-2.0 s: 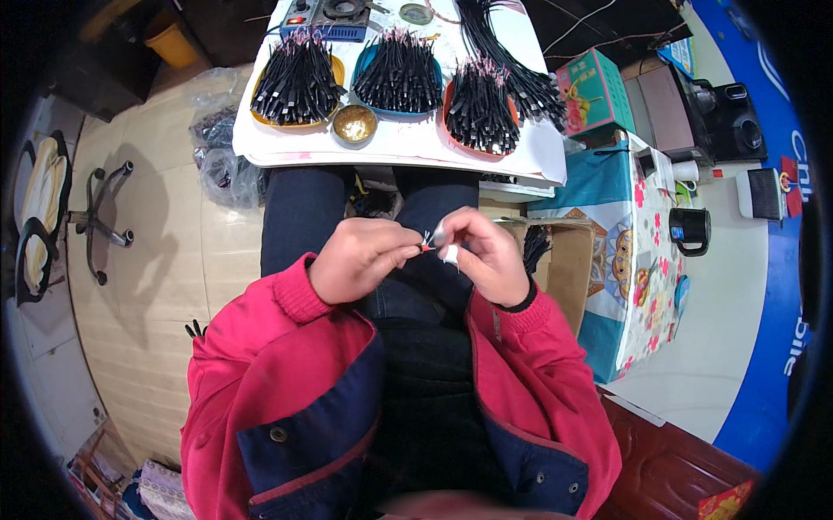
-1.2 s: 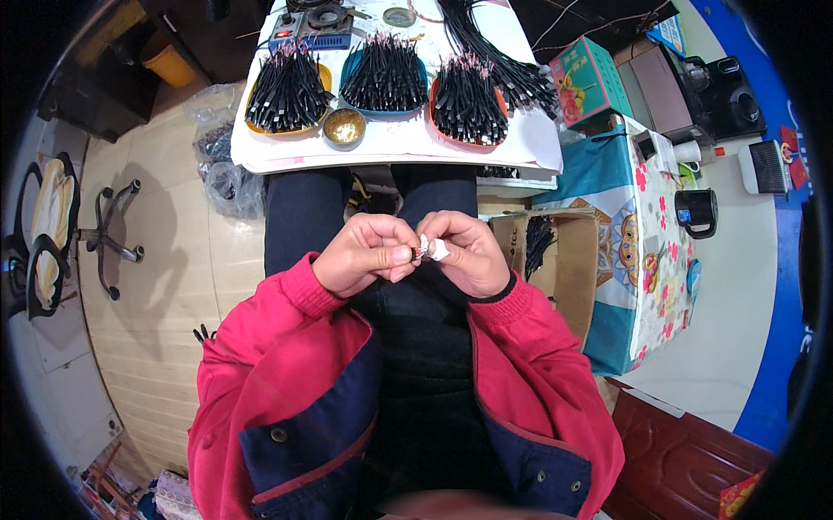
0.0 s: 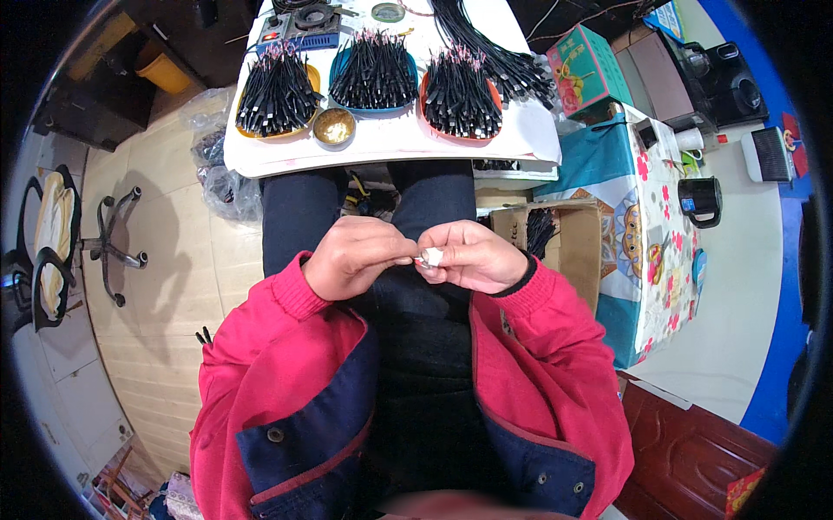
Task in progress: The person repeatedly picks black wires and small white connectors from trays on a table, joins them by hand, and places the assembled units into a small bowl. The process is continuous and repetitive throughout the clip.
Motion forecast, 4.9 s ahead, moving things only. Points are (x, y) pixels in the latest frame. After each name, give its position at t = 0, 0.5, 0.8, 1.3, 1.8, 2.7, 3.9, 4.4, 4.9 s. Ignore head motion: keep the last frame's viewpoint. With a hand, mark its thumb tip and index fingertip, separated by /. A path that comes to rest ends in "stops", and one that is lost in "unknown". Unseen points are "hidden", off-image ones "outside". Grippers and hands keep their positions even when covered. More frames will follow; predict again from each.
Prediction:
bunch of black cables with stripped ends: (418, 259) (416, 261) (411, 260) (409, 254) (340, 157) (274, 149) (239, 171) (242, 25) (236, 27)
left hand: (407, 259)/(413, 252) (406, 257)/(412, 253) (400, 257)/(411, 256) (395, 261)/(405, 249) (325, 174)/(327, 159) (339, 140)/(342, 133) (299, 24)/(298, 20) stops
right hand: (431, 253)/(417, 259) (425, 260)/(416, 257) (431, 271)/(430, 250) (422, 254)/(421, 246) (423, 197)/(418, 176) (384, 171)/(374, 161) (371, 223)/(363, 220) stops

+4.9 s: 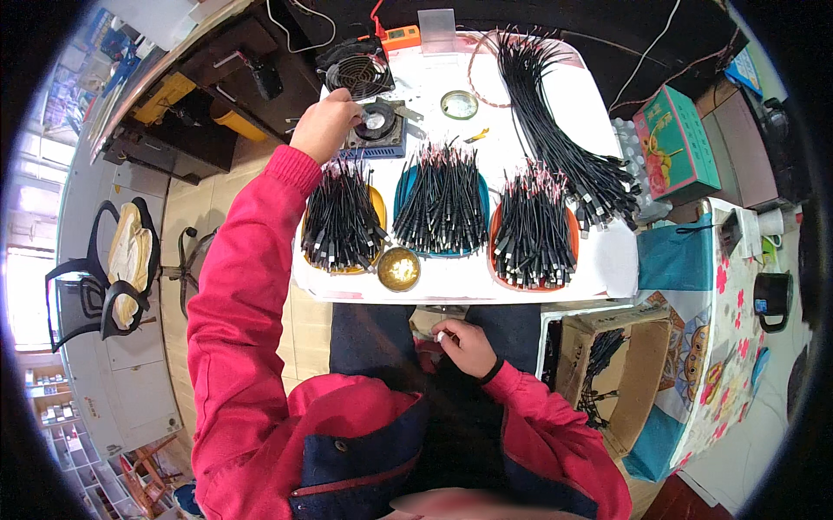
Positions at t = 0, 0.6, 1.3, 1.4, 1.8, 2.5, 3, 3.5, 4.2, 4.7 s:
bunch of black cables with stripped ends: (292, 126) (254, 272) (692, 387) (643, 358) (611, 333) hidden hidden hidden hidden hidden
bunch of black cables with stripped ends: hidden hidden hidden hidden hidden (305, 195) (368, 265) (366, 288) (421, 361) (436, 393)
short black cable with plug: hidden hidden hidden hidden hidden hidden (464, 174) (430, 319) (439, 386) hidden
left hand: (356, 121)/(353, 117) (252, 290)/(252, 274) (412, 324)/(416, 315) (387, 307)/(391, 297) (331, 193)/(324, 193) (312, 183)/(309, 189) (366, 257)/(377, 260) (364, 295)/(374, 293) (413, 364)/(418, 358) (430, 397)/(433, 388)
right hand: (442, 336)/(435, 331) (414, 365)/(408, 334) (666, 404)/(657, 404) (625, 369)/(622, 377) (603, 339)/(607, 343) (482, 237)/(495, 239) (462, 174)/(475, 180) (436, 303)/(442, 303) (437, 387)/(443, 376) (445, 403)/(449, 389)

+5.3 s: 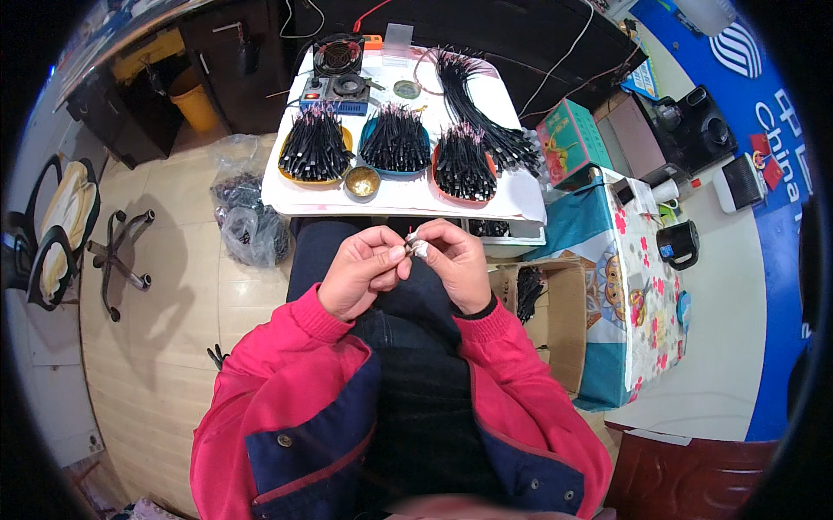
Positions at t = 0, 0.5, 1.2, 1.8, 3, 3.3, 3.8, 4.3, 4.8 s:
bunch of black cables with stripped ends: (407, 247) (409, 239) (414, 247) (413, 248) (404, 211) (405, 216) (417, 224) (420, 227) (424, 236)
left hand: (397, 249)/(401, 248) (400, 244)/(401, 242) (404, 249)/(409, 244) (405, 250)/(413, 248) (398, 207)/(406, 202) (402, 212)/(411, 209) (411, 225)/(421, 226) (412, 231)/(422, 231) (416, 238)/(426, 237)
right hand: (416, 250)/(416, 240) (419, 241)/(421, 234) (427, 241)/(422, 237) (420, 236)/(415, 234) (411, 236)/(421, 231) (415, 241)/(422, 232) (424, 224)/(425, 217) (434, 226)/(434, 218) (433, 229)/(425, 221)

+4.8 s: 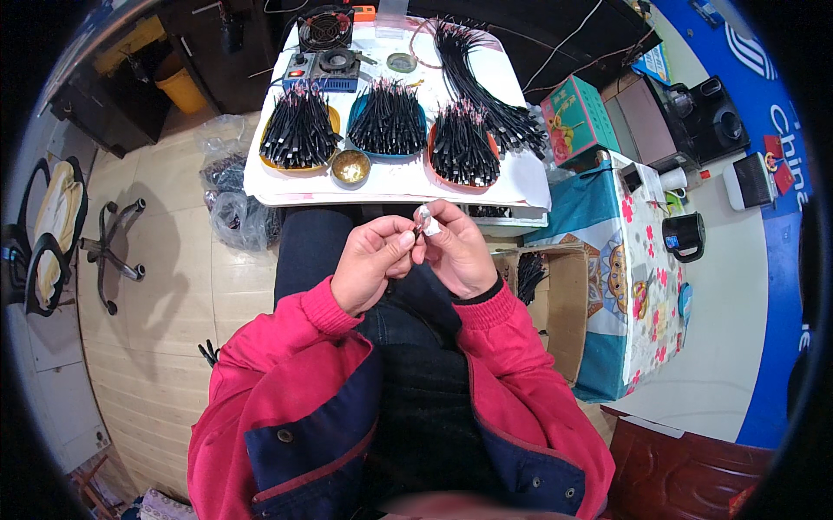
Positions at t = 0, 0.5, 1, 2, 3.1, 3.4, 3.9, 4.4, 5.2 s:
bunch of black cables with stripped ends: (418, 230) (414, 235) (399, 223) (390, 224) (401, 227) (401, 234) (406, 246) (398, 241) (402, 257)
long black USB cable: hidden hidden (502, 111) (404, 200) hidden hidden hidden hidden hidden
left hand: (408, 233)/(420, 232) (409, 242)/(418, 249) (397, 227)/(405, 234) (385, 231)/(400, 233) (393, 235)/(408, 234) (393, 240)/(408, 239) (398, 251)/(410, 255) (393, 244)/(405, 249) (395, 258)/(404, 265)
right hand: (428, 223)/(419, 213) (446, 198)/(439, 191) (507, 107)/(510, 108) (427, 209)/(425, 197) (413, 232)/(415, 219) (418, 235)/(407, 222) (412, 232)/(397, 218) (405, 229)/(388, 218) (402, 241)/(409, 254)

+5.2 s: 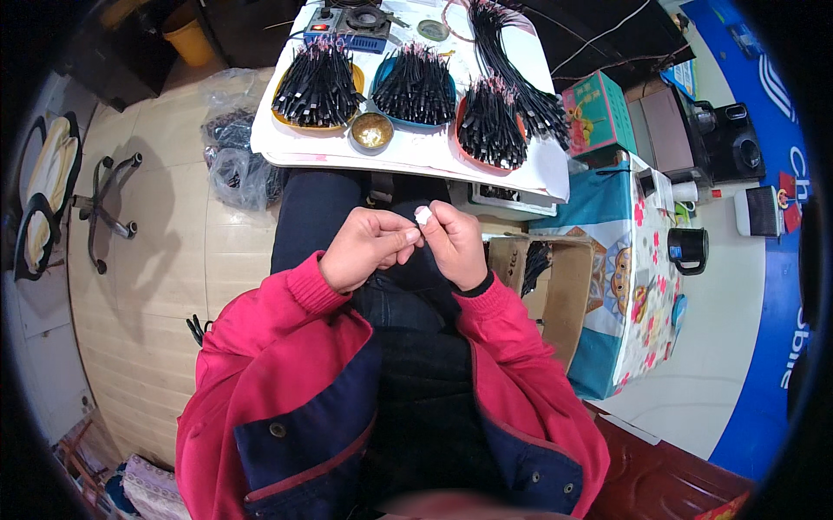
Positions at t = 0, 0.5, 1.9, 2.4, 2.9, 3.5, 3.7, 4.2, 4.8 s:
bunch of black cables with stripped ends: (419, 234) (423, 238) (428, 241) (428, 242) (423, 256) (414, 244) (414, 248) (418, 257) (426, 256)
left hand: (413, 234)/(421, 243) (412, 241)/(417, 254) (415, 252)/(418, 244) (418, 249)/(421, 246) (414, 255)/(422, 262) (401, 241)/(413, 245) (403, 245)/(414, 245) (402, 252)/(416, 256) (414, 257)/(417, 249)
right hand: (421, 217)/(427, 231) (446, 241)/(442, 220) (438, 250)/(439, 240) (439, 249)/(440, 233) (437, 261)/(435, 249) (436, 254)/(439, 224) (428, 252)/(429, 237) (434, 265)/(439, 246) (438, 253)/(428, 250)

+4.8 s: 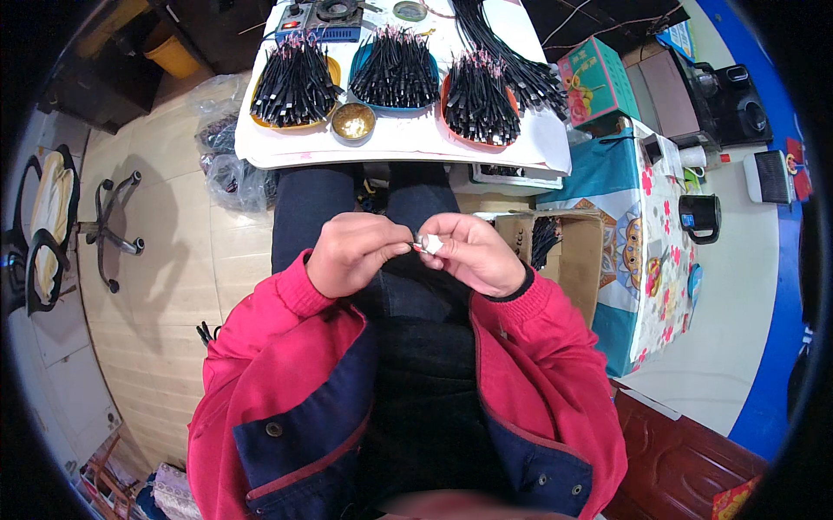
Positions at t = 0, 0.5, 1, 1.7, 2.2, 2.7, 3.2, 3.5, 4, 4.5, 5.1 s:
bunch of black cables with stripped ends: (418, 246) (417, 249) (414, 252) (395, 216) (284, 139) (294, 138) (350, 81) (309, 129) (296, 166) (298, 169) (406, 101)
left hand: (404, 248)/(407, 239) (407, 250)/(411, 242) (398, 248)/(414, 252) (378, 225)/(384, 211) (345, 140)/(347, 131) (354, 140)/(357, 130) (337, 92)/(342, 74) (326, 10)/(326, 4) (318, 14)/(318, 12) (318, 15)/(318, 12) (398, 102)/(402, 90)
right hand: (430, 242)/(420, 239) (427, 249)/(421, 245) (428, 252)/(428, 242) (429, 208)/(417, 205) (378, 160)/(387, 130) (364, 163)/(377, 127) (364, 157)/(376, 127) (368, 158)/(377, 128) (368, 163)/(376, 130) (371, 161)/(378, 129) (376, 211)/(378, 148)

